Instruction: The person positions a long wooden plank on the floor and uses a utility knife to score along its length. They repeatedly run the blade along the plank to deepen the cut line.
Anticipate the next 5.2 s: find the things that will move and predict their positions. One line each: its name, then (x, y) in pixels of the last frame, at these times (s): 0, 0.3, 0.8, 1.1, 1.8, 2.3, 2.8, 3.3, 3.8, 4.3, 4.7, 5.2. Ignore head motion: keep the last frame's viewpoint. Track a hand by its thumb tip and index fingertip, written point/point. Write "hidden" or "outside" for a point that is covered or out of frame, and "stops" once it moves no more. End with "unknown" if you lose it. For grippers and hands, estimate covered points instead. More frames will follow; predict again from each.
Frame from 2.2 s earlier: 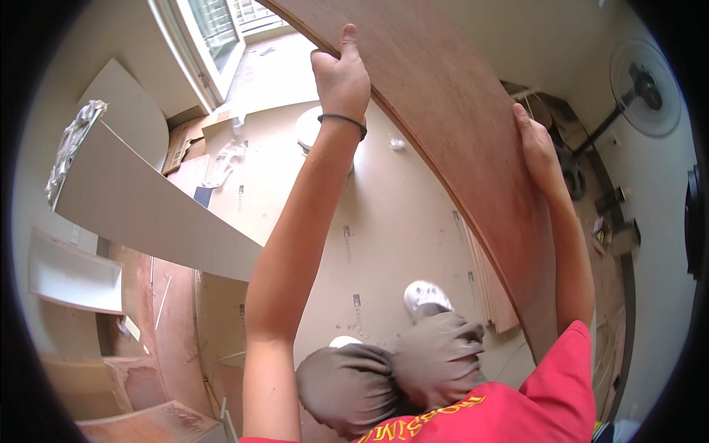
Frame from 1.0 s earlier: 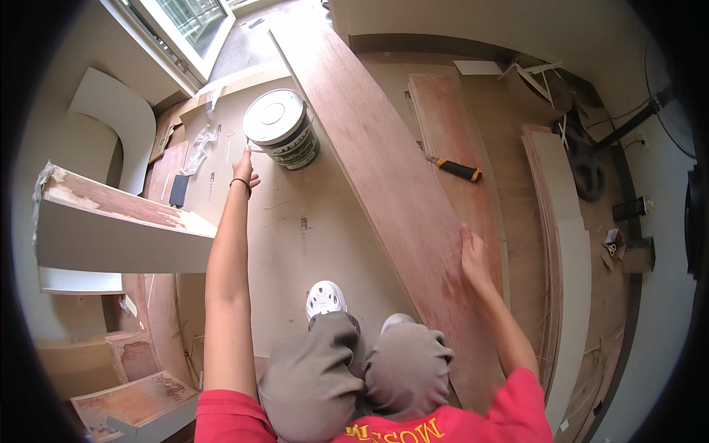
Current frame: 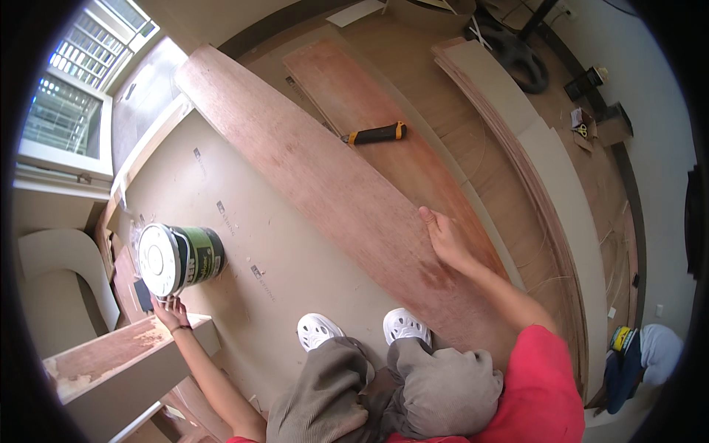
long plywood plank: (360, 210) (375, 207) (370, 218) (374, 214) (381, 221) (373, 204) (362, 195) (353, 191) (343, 214) (332, 230) (365, 242) (348, 230)
shorter reddish wooden board: (399, 157) (399, 157) (399, 157) (399, 157) (399, 157) (409, 157) (403, 149) (394, 143) (305, 250) (283, 243) (308, 254) (302, 243)
left hand: (150, 296)/(162, 293) (246, 251)/(248, 252) (366, 179)/(378, 173) (378, 176)/(388, 165) (402, 205)/(398, 169) (400, 222)/(428, 190) (390, 216)/(417, 183) (359, 221)/(381, 189) (324, 280)/(344, 249) (305, 283)/(323, 249) (281, 256)/(299, 219) (290, 251)/(287, 232)
right hand: (423, 207)/(426, 226) (437, 202)/(438, 221) (440, 220)/(436, 234) (445, 220)/(443, 234) (467, 247)/(464, 261) (483, 252)/(481, 270) (491, 259)/(489, 276) (491, 266)/(488, 283) (470, 269)/(474, 283) (442, 263)/(445, 276) (433, 229)/(443, 248) (416, 223)/(425, 239)

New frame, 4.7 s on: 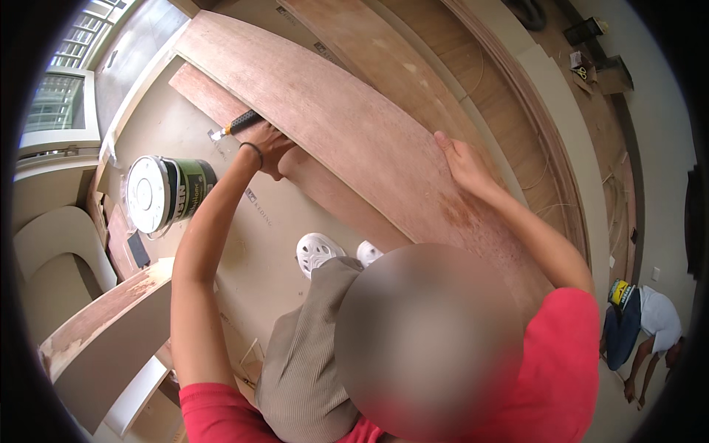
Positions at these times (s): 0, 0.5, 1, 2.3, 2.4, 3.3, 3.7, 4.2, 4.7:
long plywood plank: (366, 146) (347, 138) (348, 147) (348, 186) (345, 192) (284, 149) (298, 151) (298, 148) (288, 137)
yellow and black utility knife: (240, 123) (240, 123) (242, 156) (286, 211) (291, 215) (316, 162) (322, 108) (288, 96) (314, 91)
left hand: (276, 176)/(294, 138) (286, 171)/(282, 152) (282, 142)/(281, 128) (288, 179)/(286, 184) (293, 181)/(292, 188) (389, 188)/(362, 159) (227, 126)/(216, 141) (242, 114)/(234, 127) (222, 94)/(197, 98)
right hand: (436, 130)/(447, 156) (418, 126)/(427, 148) (433, 150)/(435, 166) (360, 161)/(368, 156) (359, 164)/(366, 160) (340, 168)/(329, 160) (332, 129)/(340, 124) (302, 117)/(307, 103) (329, 132)/(346, 124)

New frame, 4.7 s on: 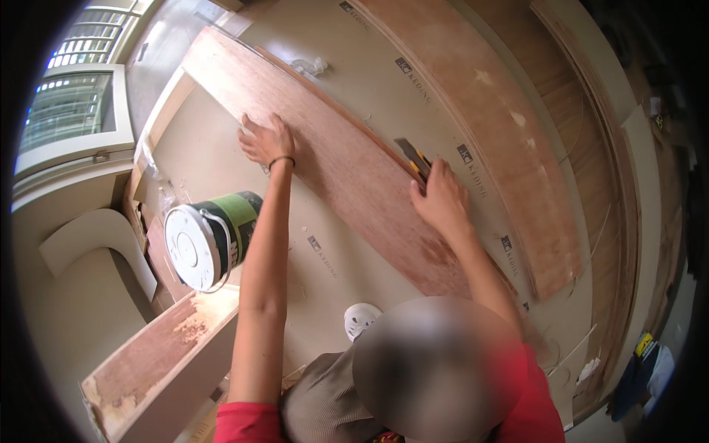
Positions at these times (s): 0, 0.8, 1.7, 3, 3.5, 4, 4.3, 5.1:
long plywood plank: (366, 188) (257, 73) stops
yellow and black utility knife: (420, 166) (315, 87) (291, 78) (386, 151) (296, 77) (293, 84) (308, 91) (371, 126)
left hand: (276, 114)/(244, 117) (279, 113)/(258, 111) unknown
right hand: (414, 184)/(434, 175) (317, 96)/(325, 88) (292, 84)/(299, 81) (393, 160)/(400, 152) (296, 82)/(306, 78) (293, 89)/(303, 86) (311, 98)/(320, 96) (352, 146)/(376, 137)

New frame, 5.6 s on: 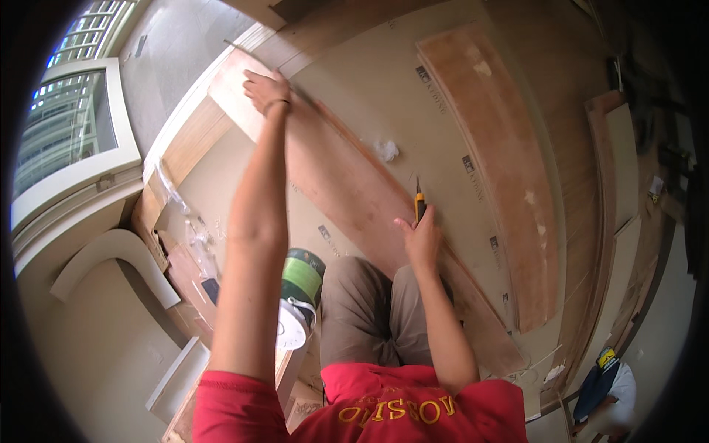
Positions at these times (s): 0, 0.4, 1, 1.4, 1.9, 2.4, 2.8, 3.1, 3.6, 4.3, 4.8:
yellow and black utility knife: (420, 206) (422, 207) (418, 208) (404, 193) (365, 155) (366, 155) (390, 180) (402, 191) (365, 157) (394, 190) (433, 226)
thin veneer edge strip: (257, 60) (273, 42) (347, 122) (358, 110) (343, 93) (346, 97) (348, 94) (345, 94) (345, 93) (340, 98) (340, 93)
left hand: (277, 70)/(244, 74) (282, 42)/(276, 46) (340, 113)/(329, 111) (349, 108)/(344, 113) (349, 105)/(344, 113) (352, 104)/(349, 110) (349, 103)/(344, 109) (346, 104)/(340, 112) (345, 103)/(340, 111) (341, 102)/(339, 107) (343, 102)/(339, 112)
right hand: (397, 221)/(421, 215) (399, 222)/(424, 213) (398, 221)/(421, 213) (403, 200)/(410, 196) (369, 166)/(377, 160) (368, 165)/(377, 162) (395, 194)/(403, 189) (406, 203)/(415, 199) (372, 170)/(379, 163) (399, 200)/(407, 197) (430, 236)/(441, 232)

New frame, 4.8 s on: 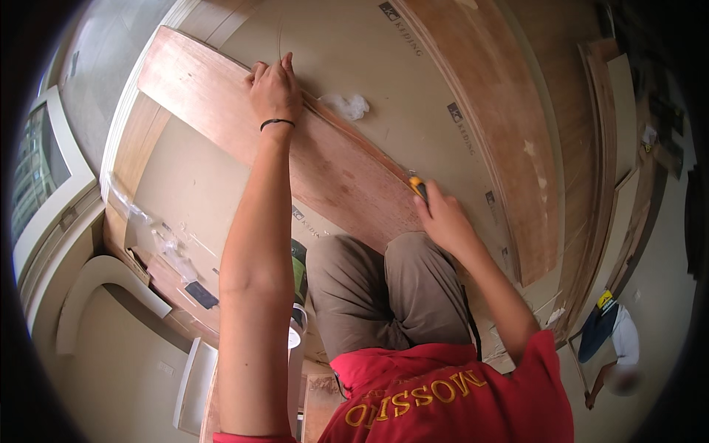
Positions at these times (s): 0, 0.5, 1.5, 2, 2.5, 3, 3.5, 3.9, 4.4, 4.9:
yellow and black utility knife: (419, 187) (482, 275) (456, 250) (460, 250) (423, 184) (393, 171) (381, 163) (420, 197) (455, 233) (401, 173)
thin veneer edge strip: (279, 47) (274, 5) hidden hidden hidden hidden hidden hidden hidden hidden
left hand: (290, 57)/(288, 70) (302, 31)/(305, 45) (342, 161)/(311, 150) (339, 160)/(309, 151) (343, 158)/(314, 146) (342, 161)/(313, 150) (344, 162)/(321, 141) stops
right hand: (417, 200)/(428, 193) (476, 281)/(483, 278) (449, 250)/(462, 242) (450, 253)/(459, 248) (426, 193)/(429, 186) (397, 180)/(405, 177) (392, 176)/(396, 172) (425, 207)/(431, 203) (461, 242)/(466, 237) (406, 183)/(413, 182)

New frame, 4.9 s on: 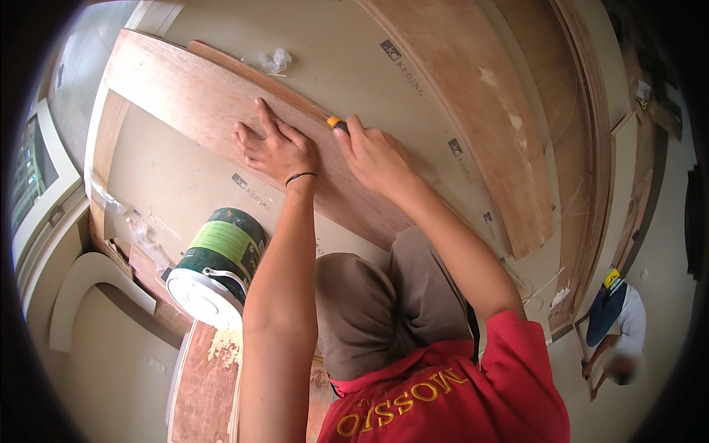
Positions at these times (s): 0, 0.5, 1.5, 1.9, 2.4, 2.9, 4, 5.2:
yellow and black utility knife: (337, 124) (304, 107) (390, 165) (449, 210) (317, 116) (314, 113) (411, 182) (301, 105)
right hand: (341, 133)/(355, 134) (306, 114)/(324, 114) (393, 173)/(405, 170) (446, 214)/(456, 209) (324, 127)/(336, 120) (322, 124)/(332, 119) (413, 193)/(425, 188) (306, 116)/(318, 109)

